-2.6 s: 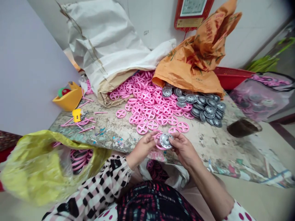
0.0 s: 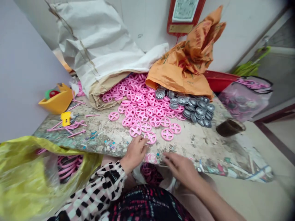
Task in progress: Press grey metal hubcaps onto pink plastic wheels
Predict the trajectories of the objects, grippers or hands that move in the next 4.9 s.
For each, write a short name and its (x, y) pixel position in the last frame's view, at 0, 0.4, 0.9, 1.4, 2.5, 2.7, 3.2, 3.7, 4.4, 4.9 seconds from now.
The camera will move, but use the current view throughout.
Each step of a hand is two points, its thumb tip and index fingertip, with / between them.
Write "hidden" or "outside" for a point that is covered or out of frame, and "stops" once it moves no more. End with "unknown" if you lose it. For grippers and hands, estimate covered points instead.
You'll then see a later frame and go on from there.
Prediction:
pink plastic wheel: (150, 138) (149, 139) (154, 145) (155, 146) (154, 160) (155, 169) hidden hidden hidden hidden
grey metal hubcap: hidden hidden (163, 137) (157, 144) (155, 160) (156, 168) hidden hidden hidden hidden
pink plastic wheel: (135, 131) (135, 131) (135, 131) (135, 131) (135, 131) (135, 131) (135, 131) (137, 133) (143, 139) (143, 140)
left hand: (146, 146)/(150, 141) (148, 145)/(149, 144) (152, 151)/(152, 149) (153, 140)/(152, 142) (156, 155)/(154, 155) (155, 157)/(154, 154) (136, 137)/(135, 133) (136, 139)/(136, 138) (141, 145)/(142, 143) (142, 146)/(142, 146)
right hand: (166, 159)/(162, 154) (193, 122)/(194, 119) (167, 135)/(166, 132) (161, 143)/(160, 140) (157, 154)/(158, 154) (158, 162)/(157, 162) (186, 132)/(188, 125) (186, 121)/(192, 115) (178, 128)/(179, 127) (176, 126)/(177, 124)

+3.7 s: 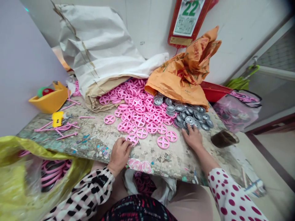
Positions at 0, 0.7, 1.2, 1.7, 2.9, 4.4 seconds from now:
pink plastic wheel: (132, 139) (138, 146) (138, 147) (139, 146) (148, 165) hidden
grey metal hubcap: hidden (171, 135) (170, 135) (168, 139) (148, 166) hidden
pink plastic wheel: (163, 142) (163, 142) (163, 142) (163, 142) (163, 142) (154, 158)
grey metal hubcap: hidden hidden hidden hidden (180, 146) (161, 156)
heap of grey metal hubcaps: (194, 117) (188, 121) stops
left hand: (131, 145)/(131, 144) (136, 153)/(137, 150) (137, 153)/(137, 153) (139, 152)/(137, 140) (151, 162)/(146, 161) (155, 154)/(154, 152)
right hand: (183, 129)/(188, 124) (175, 136)/(175, 135) (172, 134)/(174, 132) (170, 139)/(172, 137) (151, 162)/(152, 158) (165, 152)/(168, 150)

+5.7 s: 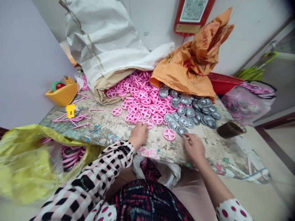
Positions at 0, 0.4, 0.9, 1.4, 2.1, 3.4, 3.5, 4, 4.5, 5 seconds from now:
pink plastic wheel: (148, 123) (150, 130) (159, 141) (158, 148) (158, 155) hidden hidden hidden hidden hidden
grey metal hubcap: (182, 131) (184, 133) (161, 141) (158, 149) (158, 157) hidden hidden hidden hidden hidden
pink plastic wheel: (169, 134) (169, 134) (169, 134) (169, 134) (169, 134) (157, 141) (158, 141) (159, 147) (154, 169) hidden
grey metal hubcap: hidden hidden (182, 132) (182, 132) (182, 132) (186, 130) (180, 132) (159, 148) (154, 169) hidden
left hand: (146, 130)/(148, 126) (147, 135)/(148, 135) (158, 139)/(156, 139) (161, 145)/(156, 144) (159, 151)/(157, 151) (155, 140)/(154, 141) (155, 141)/(155, 142) (160, 144)/(160, 144) (145, 136)/(146, 132) (131, 123)/(130, 122)
right hand: (184, 137)/(182, 135) (184, 133)/(187, 128) (164, 139)/(164, 136) (159, 145)/(160, 142) (159, 150)/(159, 151) (188, 132)/(186, 128) (185, 133)/(183, 128) (162, 146)/(160, 139) (162, 155)/(159, 149) (172, 129)/(174, 125)

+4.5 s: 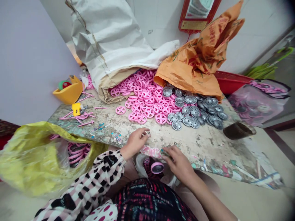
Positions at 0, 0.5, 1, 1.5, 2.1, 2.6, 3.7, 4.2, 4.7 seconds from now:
pink plastic wheel: (133, 117) (134, 117) (150, 140) (154, 137) (157, 143) (154, 170) hidden hidden hidden
grey metal hubcap: (177, 125) (177, 125) (156, 135) (160, 136) (156, 145) hidden hidden hidden hidden
heap of pink plastic wheels: (148, 100) (148, 100) (148, 100) (148, 100) (148, 100) (148, 100) (148, 103) (158, 107) (158, 108)
left hand: (149, 135)/(149, 131) (134, 121)/(134, 120) (148, 144)/(148, 136) (151, 134)/(149, 137) (158, 141)/(153, 140) (141, 137)/(141, 136) (149, 98)/(150, 94) (161, 90)/(162, 88) (165, 91)/(163, 91)
right hand: (165, 154)/(163, 149) (176, 129)/(178, 124) (159, 132)/(160, 130) (164, 135)/(165, 132) (160, 141)/(159, 139) (161, 159)/(159, 153) unknown

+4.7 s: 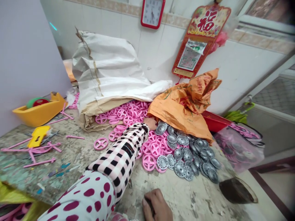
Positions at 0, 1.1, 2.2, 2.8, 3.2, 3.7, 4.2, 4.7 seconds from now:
heap of pink plastic wheels: (148, 142) (131, 147) (125, 147) stops
heap of grey metal hubcaps: (191, 155) (191, 155) (192, 159) (186, 157) (182, 156) (186, 165) (191, 174) (191, 174)
pink plastic wheel: hidden hidden hidden hidden (154, 186) (154, 186) (153, 190) (149, 216)
grey metal hubcap: hidden hidden (162, 176) (162, 176) (162, 176) (162, 176) (161, 177) (166, 189)
left hand: (158, 126)/(156, 124) (143, 147)/(141, 144) (148, 198)/(148, 177) (150, 205)/(151, 177) (150, 205)/(151, 177) (149, 204)/(150, 181) (147, 203)/(149, 200) outside

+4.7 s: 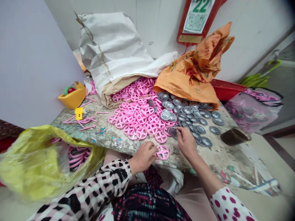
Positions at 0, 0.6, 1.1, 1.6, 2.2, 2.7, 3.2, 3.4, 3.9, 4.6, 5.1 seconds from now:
pink plastic wheel: (163, 152) (161, 153) (162, 152) (160, 161) hidden hidden hidden hidden hidden hidden hidden
grey metal hubcap: (172, 132) (162, 151) (163, 154) (160, 163) hidden hidden hidden hidden hidden hidden hidden
pink plastic wheel: (161, 136) (161, 136) (161, 136) (161, 136) (161, 136) (162, 136) (162, 140) (162, 145) (161, 155) hidden hidden
grey metal hubcap: hidden (178, 135) (178, 135) (178, 135) (178, 135) (177, 135) (169, 138) (163, 146) (161, 156) hidden hidden
pink plastic wheel: hidden hidden hidden hidden hidden hidden (152, 130) (152, 130) (152, 130) (159, 138) (160, 148)
grey metal hubcap: hidden hidden hidden hidden hidden hidden hidden hidden (175, 143) (175, 140) (160, 150)
left hand: (158, 157)/(158, 152) (159, 158)/(157, 148) (164, 157)/(163, 151) (160, 158)/(159, 159) (155, 146)/(158, 144) (159, 141)/(160, 141) (158, 140)/(158, 140) (163, 143)/(161, 141) (159, 147)/(158, 145) (157, 138)/(156, 138) (162, 147)/(159, 144)
right hand: (176, 132)/(173, 131) (165, 151)/(164, 145) (164, 153)/(164, 150) (162, 159)/(162, 158) (172, 153)/(171, 149) (177, 138)/(177, 136) (174, 137)/(172, 135) (166, 143)/(166, 138) (163, 152)/(161, 150) (179, 140)/(176, 136) (163, 146)/(161, 143)

